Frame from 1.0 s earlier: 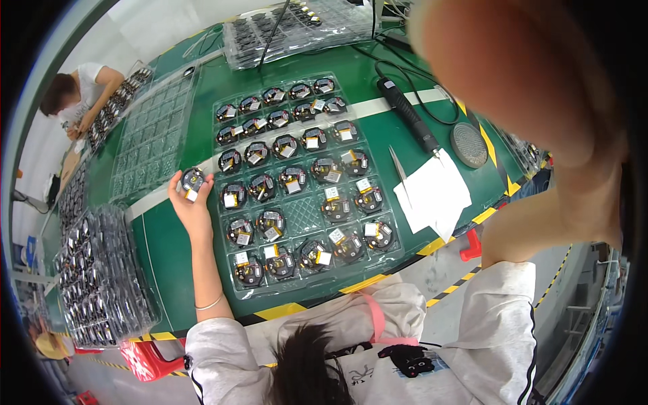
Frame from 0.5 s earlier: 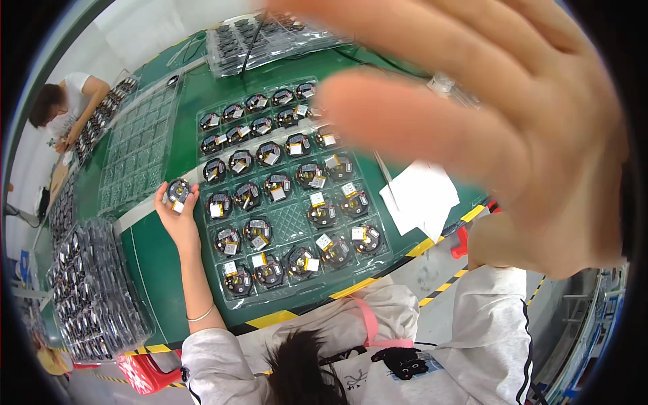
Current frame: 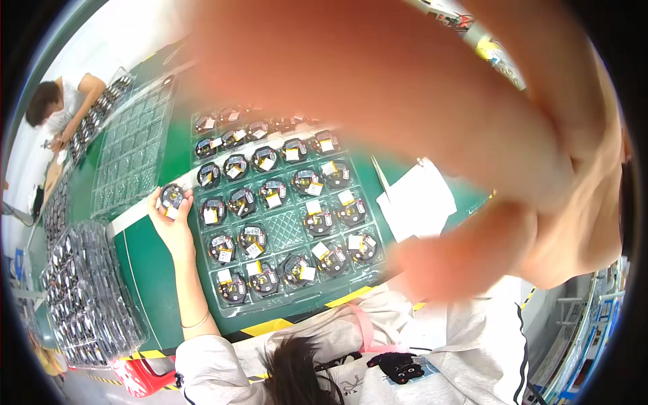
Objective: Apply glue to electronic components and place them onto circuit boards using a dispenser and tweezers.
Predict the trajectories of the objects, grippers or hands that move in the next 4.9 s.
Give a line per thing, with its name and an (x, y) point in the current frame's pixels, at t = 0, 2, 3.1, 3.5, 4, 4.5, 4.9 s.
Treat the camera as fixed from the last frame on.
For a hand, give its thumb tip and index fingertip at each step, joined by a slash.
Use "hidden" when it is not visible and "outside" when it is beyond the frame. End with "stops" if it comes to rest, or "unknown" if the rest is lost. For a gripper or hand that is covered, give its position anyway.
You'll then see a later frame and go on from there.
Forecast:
metal tweezers: (382, 178) (388, 219) (393, 195) (391, 193) (389, 197) (433, 163) (432, 163)
round black module with battery: (172, 198) (327, 210) (316, 212) (314, 207) stops
left hand: (193, 192)/(170, 178) (294, 244)/(280, 221) (249, 211)/(251, 201) (226, 207)/(229, 197) (235, 209)/(235, 200) (244, 212)/(239, 197) (249, 214)/(237, 184)

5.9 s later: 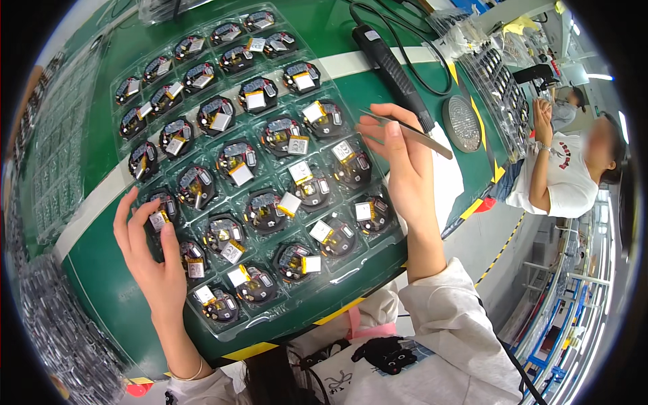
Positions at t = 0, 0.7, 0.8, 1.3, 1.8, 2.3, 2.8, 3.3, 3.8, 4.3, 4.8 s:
metal tweezers: (409, 133) (434, 212) (421, 212) (398, 219) (402, 222) (402, 226) (402, 221) (398, 223) (403, 219) (436, 195) (443, 191)
white wiping cloth: (442, 180) (442, 180) (442, 180) (442, 180) (442, 180) (442, 180) (442, 180) (442, 180) (442, 180) (442, 180) (421, 177)
left hand: (162, 224)/(154, 203) (266, 267)/(263, 244) (302, 258)/(298, 235) (321, 246)/(316, 221) (324, 250)/(329, 224) (328, 247)/(335, 223) (326, 255)/(327, 231) (326, 251)/(328, 235) (327, 251)/(328, 235) (334, 235)/(335, 218) (354, 218)/(363, 200)
right hand: (391, 120)/(374, 107) (388, 218)/(384, 208) (381, 228)/(382, 219) (364, 235)/(365, 222) (363, 241)/(368, 230) (364, 239)/(368, 231) (364, 237)/(365, 229) (358, 232)/(361, 227) (364, 233)/(367, 226) (403, 205)/(406, 195) (410, 198)/(409, 187)

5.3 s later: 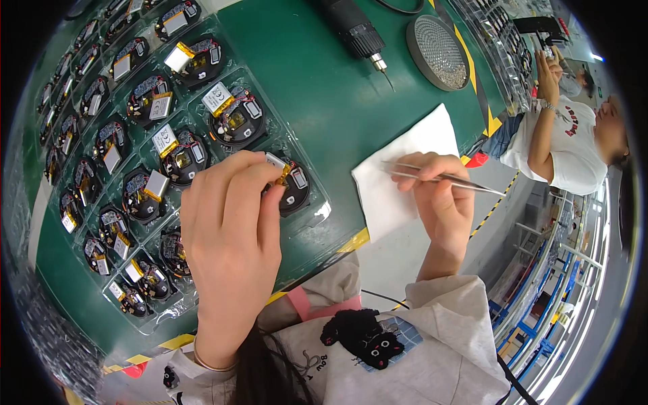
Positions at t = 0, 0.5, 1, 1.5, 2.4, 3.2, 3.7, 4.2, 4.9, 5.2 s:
metal tweezers: (443, 178) (378, 161) (382, 179) (384, 174) (383, 183) (378, 179) (378, 174) (390, 154) (386, 88) (364, 88)
white wiping cloth: (403, 170) (315, 181) stops
left hand: (265, 188)/(268, 172) (265, 174)/(250, 156) (261, 169)/(250, 155) (276, 189)/(282, 172) (270, 190)/(271, 167) (268, 199)/(271, 175) (270, 203)/(274, 175) (271, 205)/(279, 181) (123, 291)/(110, 268) (142, 294)/(127, 274)
right hand: (443, 188)/(414, 176) (330, 180)/(341, 158) (318, 196)/(332, 178) (321, 188)/(334, 174) (315, 197)/(330, 178) (306, 188)/(321, 173) (315, 182)/(325, 169) (329, 162)/(342, 144) (373, 85)/(366, 76) (339, 85)/(342, 73)

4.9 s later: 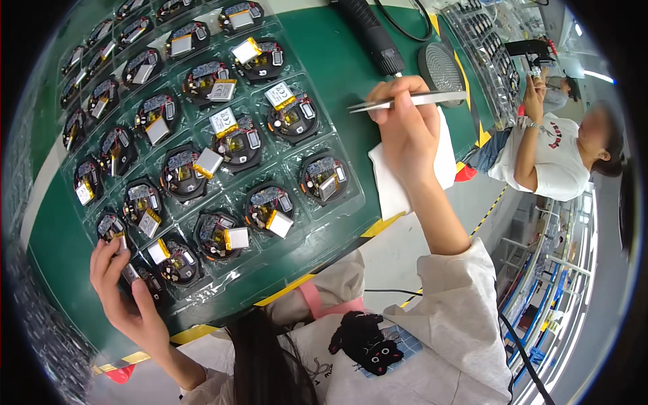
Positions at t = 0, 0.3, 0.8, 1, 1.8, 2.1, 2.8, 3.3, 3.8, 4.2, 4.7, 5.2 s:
metal tweezers: (408, 101) (399, 98) (269, 226) (256, 230) (260, 238) (256, 232) (258, 233) (255, 236) (258, 233) (257, 230) (262, 221) (299, 183)
left hand: (136, 276)/(123, 250) (158, 280)/(144, 257) (181, 263)/(172, 249) (177, 255)/(161, 233) (194, 252)/(172, 237) (193, 252)/(178, 233) (181, 250)/(175, 238) (191, 267)/(179, 241) (189, 263)/(180, 241) (189, 272)/(180, 245) (190, 270)/(184, 248) (210, 245)/(201, 217)
right hand: (400, 97)/(392, 91) (382, 94)/(381, 86) (232, 253)/(231, 235) (221, 252)/(214, 235) (218, 256)/(218, 242) (217, 251)/(217, 240) (215, 253)/(215, 244) (215, 254)/(214, 245) (215, 251)/(215, 241) (214, 247)/(214, 238) (216, 237)/(215, 226) (259, 202)/(265, 182)

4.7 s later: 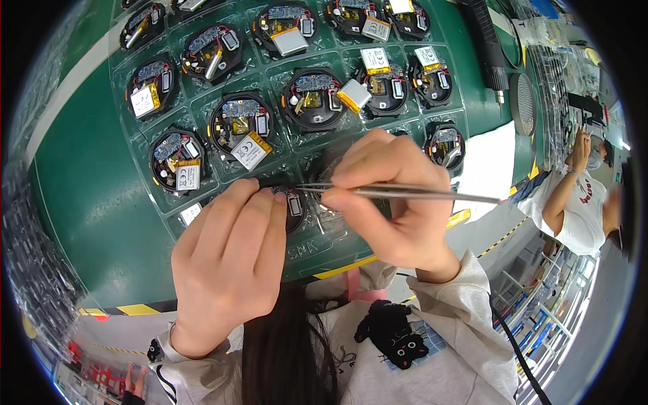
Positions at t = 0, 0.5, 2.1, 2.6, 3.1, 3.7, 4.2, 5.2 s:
metal tweezers: (397, 192) (436, 167) (444, 192) (447, 183) (452, 184) (445, 188) (447, 189) (439, 189)
left hand: (264, 227)/(270, 199) (307, 203)/(315, 169) (332, 201)/(350, 166) (324, 206)/(338, 170) (324, 204)/(337, 171) unknown
right hand: (327, 197)/(339, 184) (387, 172)/(402, 154) (384, 192)/(398, 181) (387, 189)/(402, 176) (389, 190)/(405, 181) (381, 189)/(400, 179) (384, 191)/(405, 178) (378, 183)/(395, 175)

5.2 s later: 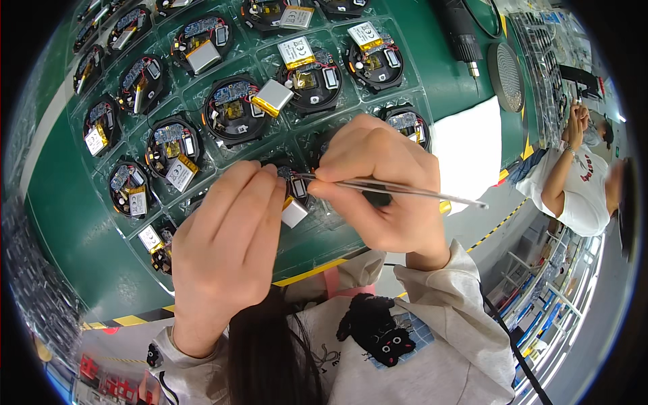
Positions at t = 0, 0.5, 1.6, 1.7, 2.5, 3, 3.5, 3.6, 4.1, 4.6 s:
metal tweezers: (390, 188) (419, 153) (249, 261) (250, 260) (251, 249) (247, 248) (247, 252) (248, 256) (246, 227) (479, 137)
left hand: (265, 215)/(268, 184) (269, 216)/(275, 186) (161, 234)/(133, 220) (164, 232)/(133, 216) (175, 261)/(164, 237) (174, 273)/(163, 242) (175, 269)/(164, 240) (175, 269)/(166, 241) (171, 260)/(170, 244) (81, 160)/(75, 136)
right hand: (317, 188)/(330, 179) (364, 163)/(383, 133) (202, 262)/(196, 255) (202, 260)/(198, 256) (200, 251)/(199, 250) (193, 247)/(195, 247) (198, 248)/(192, 247) (197, 248)/(193, 249) (202, 239)/(201, 227) (457, 113)/(463, 83)

